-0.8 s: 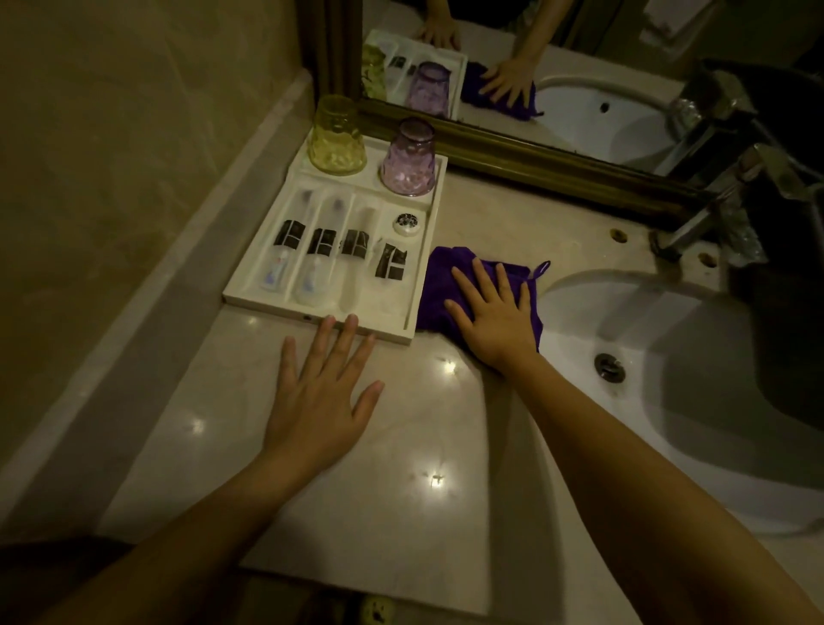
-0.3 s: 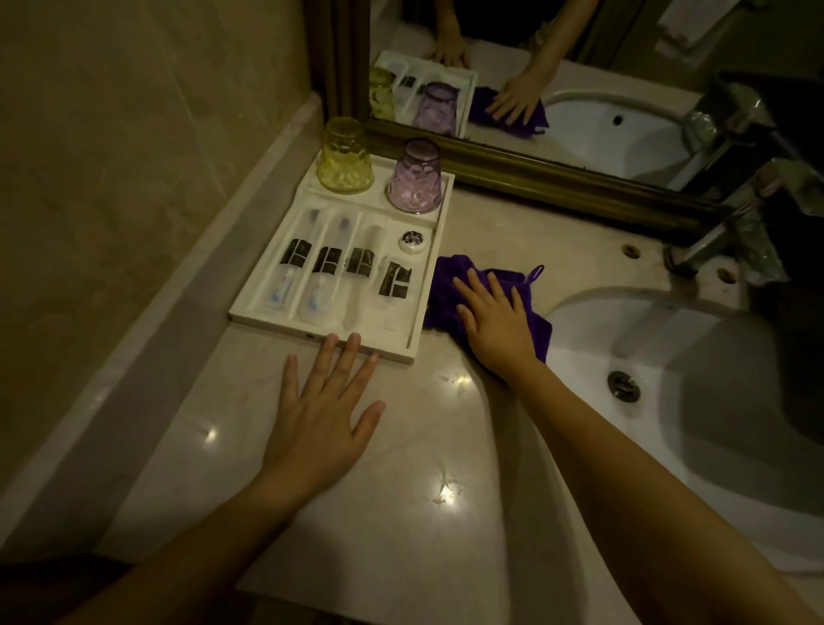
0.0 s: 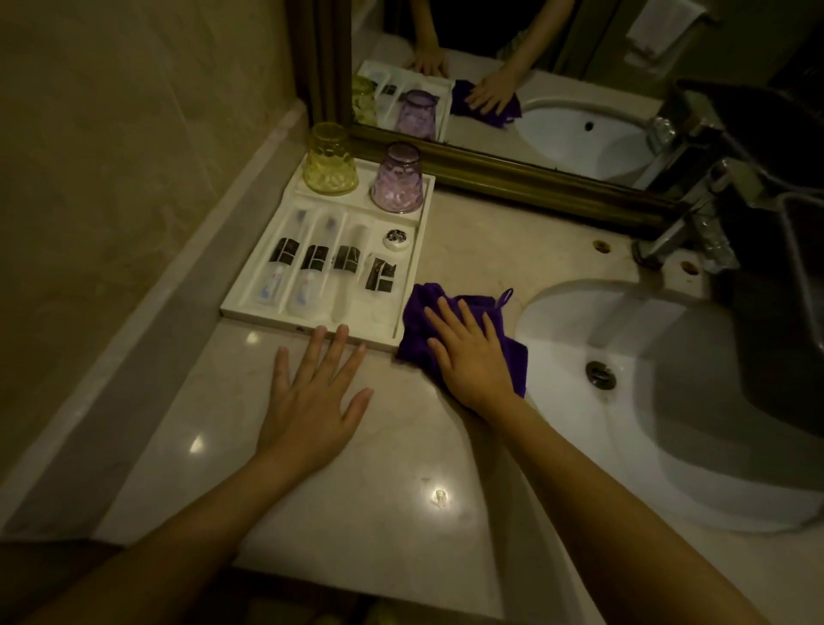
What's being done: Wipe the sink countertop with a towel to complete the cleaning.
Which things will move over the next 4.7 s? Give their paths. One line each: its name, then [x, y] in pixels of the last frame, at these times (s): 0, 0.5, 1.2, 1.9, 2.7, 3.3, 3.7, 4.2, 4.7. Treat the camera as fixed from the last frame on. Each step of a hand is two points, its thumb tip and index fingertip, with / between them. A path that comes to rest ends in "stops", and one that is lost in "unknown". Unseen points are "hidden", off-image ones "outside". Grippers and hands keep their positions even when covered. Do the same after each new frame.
purple towel: [461, 338] [472, 398] [477, 267] [454, 391] [426, 528] [431, 569] [468, 499] [459, 539] [476, 335]
left hand: [365, 389]/[356, 337] [364, 389]/[355, 336] [366, 387]/[356, 339] [356, 384]/[354, 336] [395, 483]/[413, 435] [412, 557]/[420, 529] [436, 442]/[442, 424] [382, 412]/[385, 363] [378, 400]/[369, 353]
right hand: [431, 335]/[428, 303] [460, 382]/[455, 351] [450, 250]/[456, 231] [418, 388]/[415, 347] [411, 544]/[418, 468] [456, 573]/[445, 540] [503, 474]/[498, 438] [433, 568]/[408, 514] [454, 334]/[442, 303]

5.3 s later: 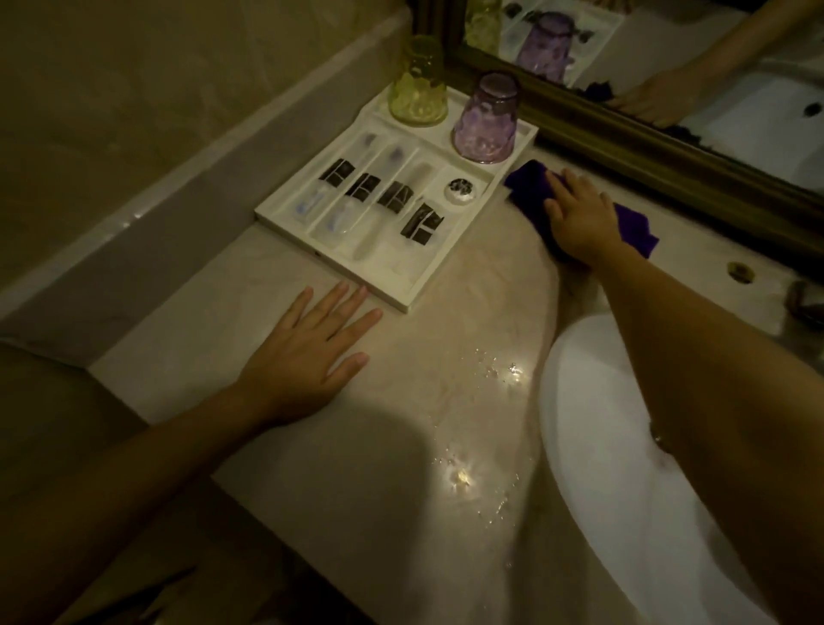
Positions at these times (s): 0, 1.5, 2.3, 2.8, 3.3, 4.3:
purple towel: [579, 216] [368, 552] [515, 524] [479, 603] outside outside
left hand: [363, 351]/[375, 302] [332, 545]/[369, 468] [502, 499]/[524, 444] [415, 451]/[439, 394] outside/[454, 571] outside
right hand: [546, 202]/[550, 175] [361, 556]/[383, 487] [528, 521]/[554, 466] [447, 602]/[472, 534] outside/[457, 605] outside

